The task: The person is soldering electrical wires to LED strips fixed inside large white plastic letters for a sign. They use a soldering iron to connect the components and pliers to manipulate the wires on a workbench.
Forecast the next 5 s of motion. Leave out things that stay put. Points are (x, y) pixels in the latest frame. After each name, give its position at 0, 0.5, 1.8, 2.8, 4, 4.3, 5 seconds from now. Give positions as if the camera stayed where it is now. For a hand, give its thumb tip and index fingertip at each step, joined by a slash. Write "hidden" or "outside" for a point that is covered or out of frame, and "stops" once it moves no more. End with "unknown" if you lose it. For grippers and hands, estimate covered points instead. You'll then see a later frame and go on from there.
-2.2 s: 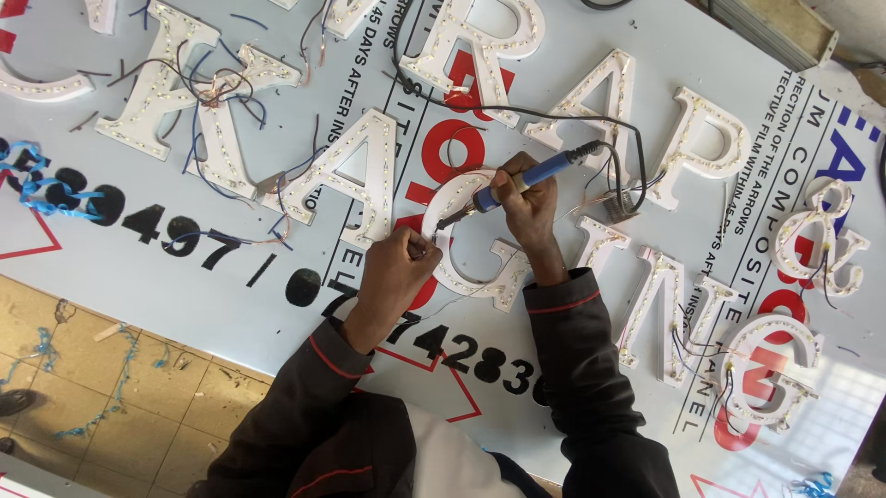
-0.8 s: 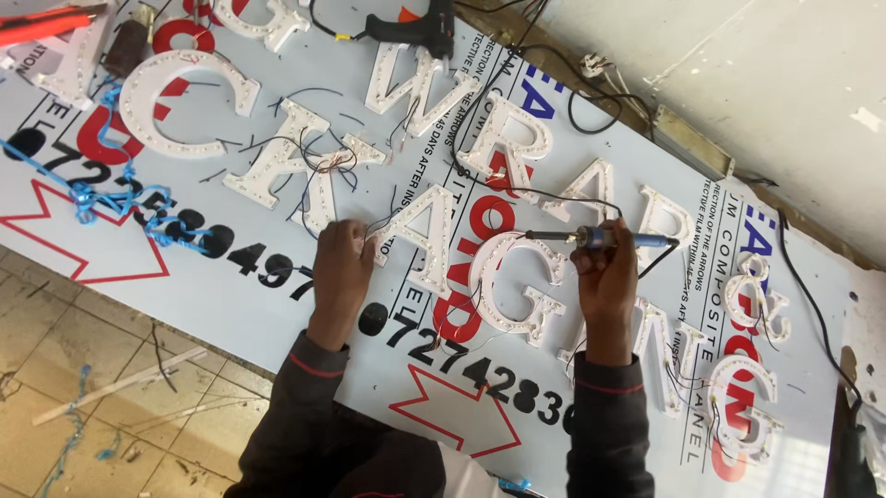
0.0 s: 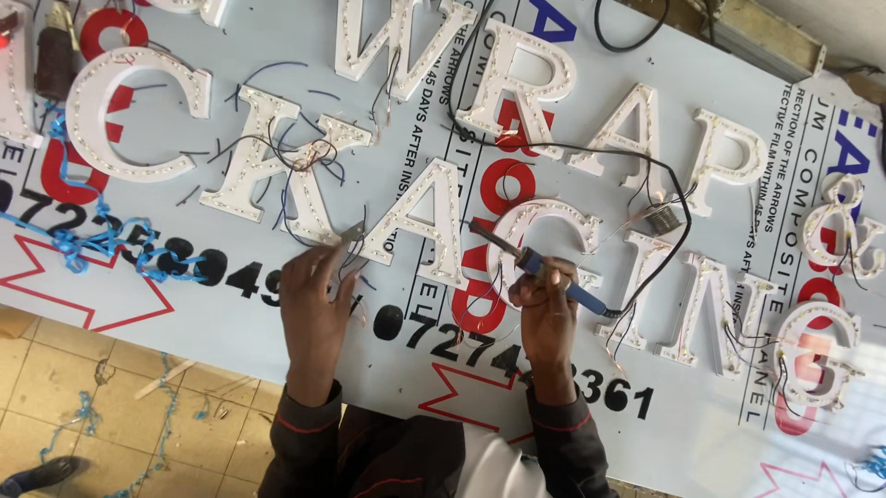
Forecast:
blue soldering iron: (543, 270) (605, 311) (567, 231) (531, 228) (547, 227) stops
left hand: (355, 267)/(344, 244) (340, 252)/(342, 241) (383, 274)/(385, 272) (440, 257)/(440, 255) (435, 249)/(431, 245) (480, 285)/(478, 283) (454, 248)/(450, 244)
right hand: (557, 271)/(546, 259) (624, 318)/(614, 305) (578, 218)/(568, 218) (541, 213)/(524, 218) (555, 210)/(539, 221) (555, 210)/(538, 222) (544, 212)/(529, 223)

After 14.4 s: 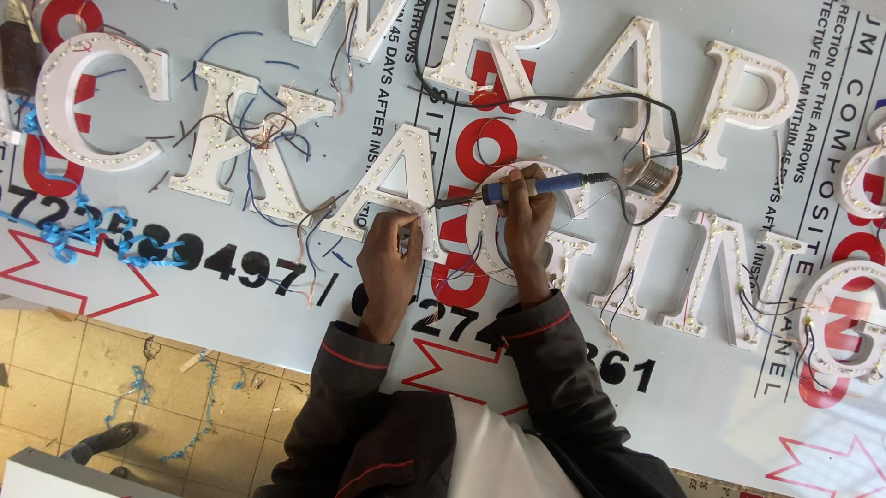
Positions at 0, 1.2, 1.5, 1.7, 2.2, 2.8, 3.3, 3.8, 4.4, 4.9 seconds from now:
short blue wire piece: (407, 238) (406, 240) (395, 295) (377, 309) (398, 278) (422, 241) (424, 243) (420, 236) stops
left hand: (417, 220)/(414, 216) (418, 222)/(416, 220) (410, 281)/(410, 283) (391, 290)/(387, 292) (318, 229)/(317, 226) (434, 230)/(424, 233) (439, 233)/(432, 237) (429, 225)/(424, 231) (434, 223)/(427, 230) (437, 222)/(427, 230)

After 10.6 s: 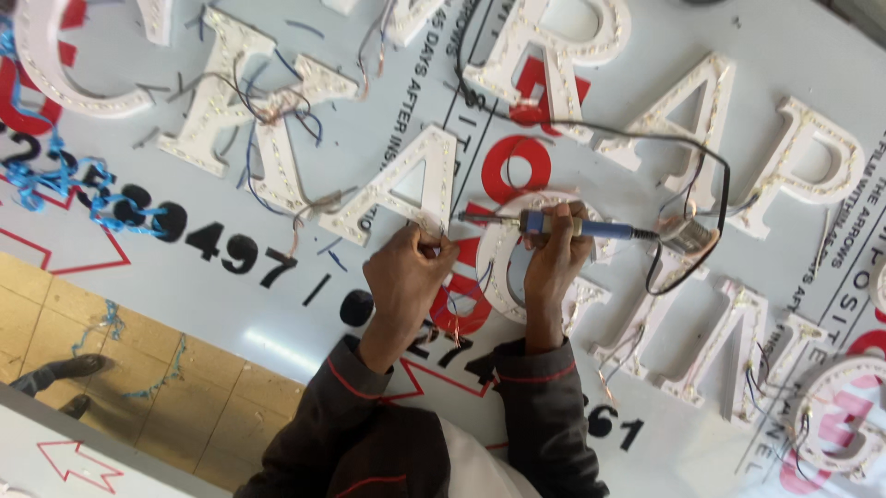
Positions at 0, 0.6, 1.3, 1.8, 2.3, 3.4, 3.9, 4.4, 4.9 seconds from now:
blue soldering iron: (554, 224) (548, 227) (550, 224) (554, 222) (610, 231) (560, 424) (561, 404) hidden hidden
left hand: (447, 243)/(436, 252) (449, 240)/(437, 246) (446, 234)/(432, 245) (349, 204)/(351, 197) (337, 211)/(346, 204) (337, 240)/(335, 237) (227, 326)/(248, 300) outside outside
right hand: (567, 206)/(548, 217) (555, 206)/(541, 219) (556, 203)/(542, 217) (563, 201)/(545, 210) (632, 233)/(610, 215) (586, 407)/(561, 439) (581, 388)/(554, 416) unknown

